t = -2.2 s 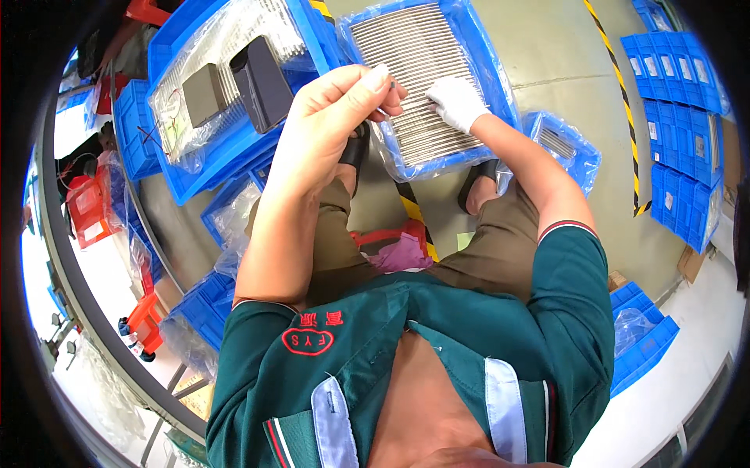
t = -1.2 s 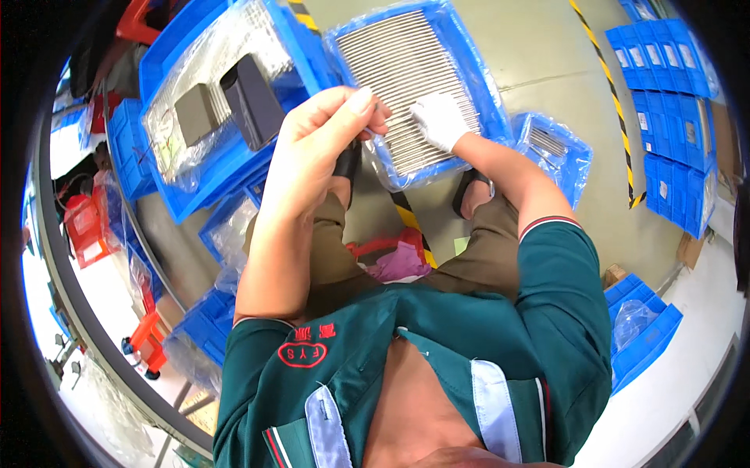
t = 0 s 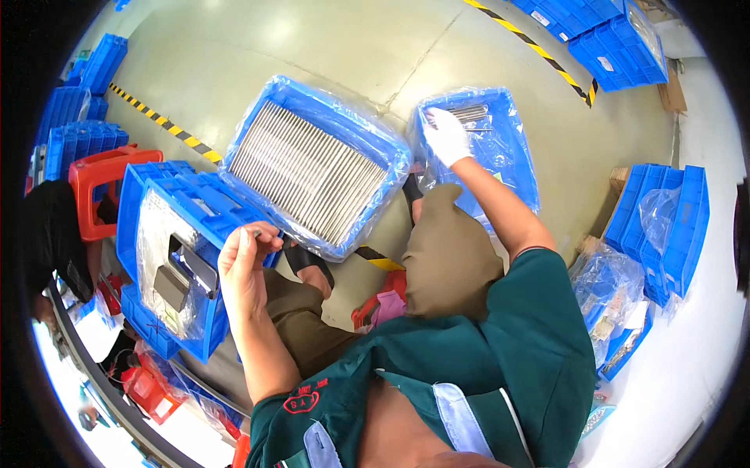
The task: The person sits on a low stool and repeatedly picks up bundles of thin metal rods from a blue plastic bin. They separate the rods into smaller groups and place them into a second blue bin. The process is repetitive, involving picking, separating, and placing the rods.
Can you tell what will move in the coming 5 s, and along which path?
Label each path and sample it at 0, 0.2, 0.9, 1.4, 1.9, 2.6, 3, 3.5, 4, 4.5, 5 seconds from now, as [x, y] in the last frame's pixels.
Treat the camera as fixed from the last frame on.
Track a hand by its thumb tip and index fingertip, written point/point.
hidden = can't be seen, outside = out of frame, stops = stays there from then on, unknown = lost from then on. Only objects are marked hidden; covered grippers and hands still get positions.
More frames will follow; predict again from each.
bundle of thin metal rods: hidden [453, 127] [455, 142] [454, 152] [465, 153] [482, 173] [444, 95] [252, 165] [250, 159] [250, 153] [277, 120]
small metal ring gauge: [255, 233] [268, 234] [284, 222] [279, 223] [251, 226] [213, 228] [214, 206] [179, 224] [231, 199] [264, 197] [292, 214]
left hand: [246, 232]/[265, 238] [257, 233]/[276, 238] [276, 218]/[291, 226] [270, 220]/[286, 229] [242, 226]/[262, 229] [207, 232]/[228, 233] [207, 211]/[231, 213] [170, 229]/[188, 218] [224, 204]/[246, 194] [257, 199]/[278, 197] [288, 215]/[308, 222]
right hand: [426, 126]/[429, 111] [466, 144]/[468, 126] [473, 140]/[472, 137] [474, 154]/[474, 158] [483, 154]/[485, 154] [489, 181]/[500, 184] [457, 121]/[460, 130] [274, 199]/[285, 200] [276, 191]/[286, 185] [273, 190]/[285, 181] [273, 150]/[276, 155]

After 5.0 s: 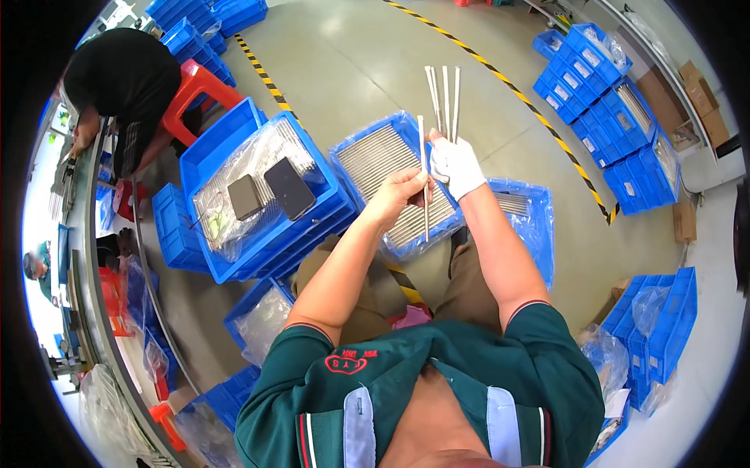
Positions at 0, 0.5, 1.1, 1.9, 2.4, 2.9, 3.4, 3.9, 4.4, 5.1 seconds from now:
bundle of thin metal rods: [442, 123] [468, 126] [425, 135] [397, 149] [414, 139] [430, 149] [427, 158] [403, 152] [391, 156] [405, 153]
small metal ring gauge: [425, 175] [436, 184] [404, 162] [362, 136] [410, 157] [433, 179] [409, 164] [387, 150] [364, 137] [412, 157]
left hand: [423, 174]/[431, 186] [434, 178]/[440, 196] [425, 178]/[433, 196] [355, 132]/[371, 138] [410, 157]/[419, 169] [434, 178]/[434, 191] [413, 162]/[424, 180] [378, 144]/[389, 152] [356, 133]/[371, 138] [412, 155]/[421, 159]
right hand: [430, 137]/[428, 141] [446, 128]/[453, 136] [412, 150]/[419, 157] [411, 172]/[411, 174] [415, 160]/[420, 160] [424, 141]/[425, 148] [426, 144]/[427, 154] [425, 151]/[423, 161] [418, 171]/[418, 178] [415, 160]/[416, 157]

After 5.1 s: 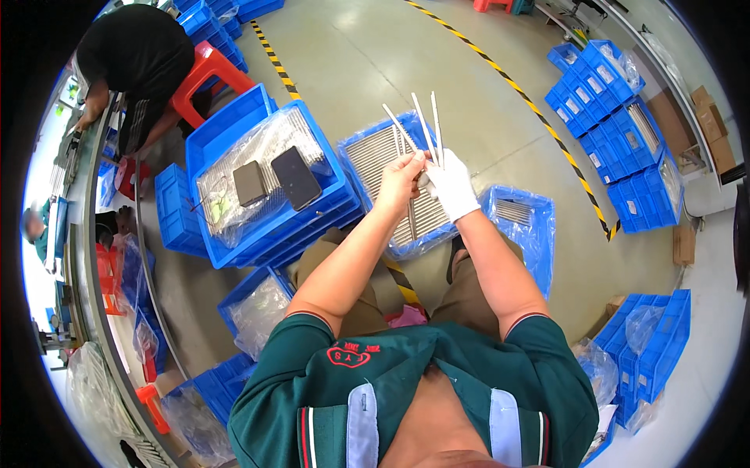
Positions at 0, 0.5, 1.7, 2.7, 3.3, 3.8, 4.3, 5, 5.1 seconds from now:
bundle of thin metal rods: [415, 152] [435, 184] [391, 166] [407, 170] [427, 192] [420, 190] [383, 168] [395, 169] [391, 169]
small metal ring gauge: [422, 157] [444, 187] hidden [417, 152] [443, 189] hidden hidden [396, 140] [395, 141]
left hand: [422, 155]/[431, 160] [443, 182]/[443, 195] [376, 135]/[390, 143] [416, 154]/[426, 159] [446, 190]/[443, 200] [422, 162]/[431, 174] [379, 136]/[390, 145] [392, 139]/[403, 146] [391, 139]/[401, 146]
right hand: [425, 160]/[425, 158] [438, 144]/[438, 152] [436, 161]/[432, 164] [424, 164]/[424, 156] [439, 140]/[445, 150] [425, 146]/[427, 158] [433, 159]/[425, 157] [422, 166]/[416, 154] [421, 170]/[416, 154]

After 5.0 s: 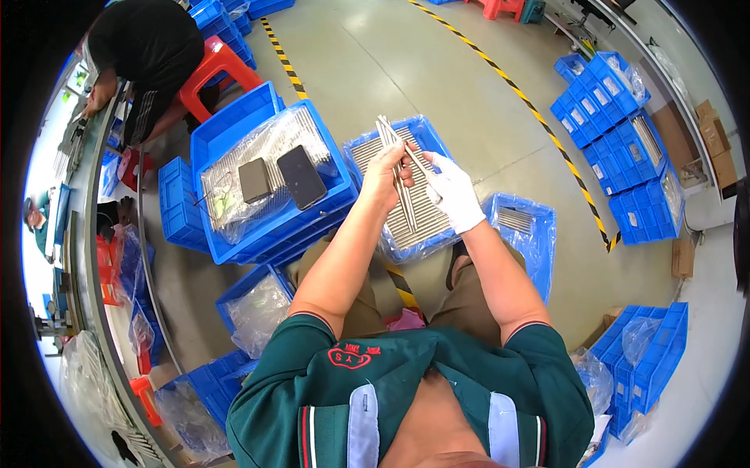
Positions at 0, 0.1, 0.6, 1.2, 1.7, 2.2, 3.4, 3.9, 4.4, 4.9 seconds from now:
bundle of thin metal rods: [401, 173] [397, 173] [400, 175] [418, 180] [417, 191] [415, 184] [406, 201] [399, 201] [399, 192] hidden
small metal ring gauge: [403, 144] [403, 145] [411, 156] [432, 177] hidden hidden [366, 157] [377, 169] [380, 171] [388, 172]
left hand: [399, 143]/[410, 150] [399, 143]/[408, 151] [406, 150]/[413, 160] [436, 178]/[436, 185] [422, 166]/[430, 178] [413, 157]/[425, 163] [362, 155]/[374, 167] [370, 163]/[382, 175] [375, 167]/[383, 180] [384, 166]/[391, 181]
right hand: [428, 171]/[422, 159] [427, 175]/[422, 159] [423, 170]/[418, 158] [430, 153]/[430, 157] [459, 147]/[455, 162] [428, 156]/[421, 165] [424, 195]/[434, 196] [411, 193]/[415, 189] [406, 184]/[409, 185] [440, 175]/[441, 177]

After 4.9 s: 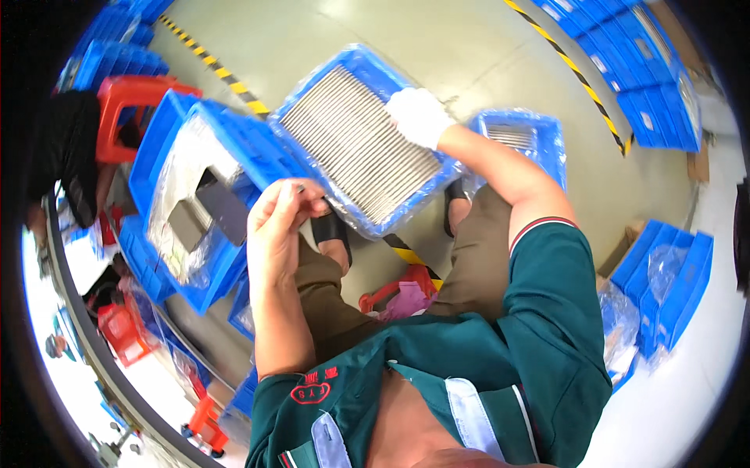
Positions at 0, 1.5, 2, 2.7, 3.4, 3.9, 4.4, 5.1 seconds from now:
bundle of thin metal rods: [511, 142] [497, 165] [514, 171] [522, 186] [308, 146] [292, 146] [314, 103] [455, 53]
small metal ring gauge: [299, 188] [357, 188] [353, 192] [286, 167] [238, 148] [305, 147] [311, 145] [398, 204]
left hand: [288, 186]/[309, 195] [355, 184]/[361, 194] [349, 189]/[360, 197] [278, 167]/[300, 173] [226, 152]/[251, 145] [290, 143]/[317, 142] [309, 143]/[330, 152] [396, 206]/[401, 228]
right hand: [396, 118]/[399, 119] [509, 181]/[511, 178] [529, 180]/[530, 178] [525, 191]/[528, 202] [368, 152]/[376, 154] [360, 143]/[368, 141] [361, 110]/[366, 112] [423, 49]/[429, 61]

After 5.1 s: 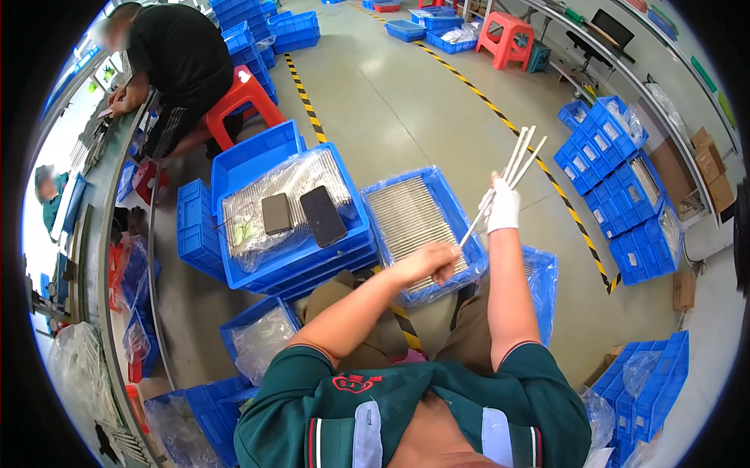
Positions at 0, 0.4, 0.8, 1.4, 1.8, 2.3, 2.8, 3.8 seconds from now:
bundle of thin metal rods: [510, 173] [448, 181] [427, 186] [428, 189] [432, 189] [435, 191] [455, 197] [429, 201]
small metal ring gauge: [457, 249] [447, 233] [436, 218] [419, 194] [430, 204] [430, 210] [450, 232] hidden
left hand: [456, 249]/[452, 267] [439, 223]/[445, 237] [389, 180]/[399, 191] [417, 191]/[426, 199] [427, 202]/[431, 214] [429, 206]/[435, 215] [453, 232]/[449, 245] [399, 190]/[407, 200]
right hand: [490, 175]/[490, 183] [438, 201]/[441, 203] [438, 211]/[437, 217] [436, 215]/[435, 217] [436, 211]/[435, 211] [434, 210]/[431, 216] [449, 194]/[449, 197] [444, 207]/[442, 212]

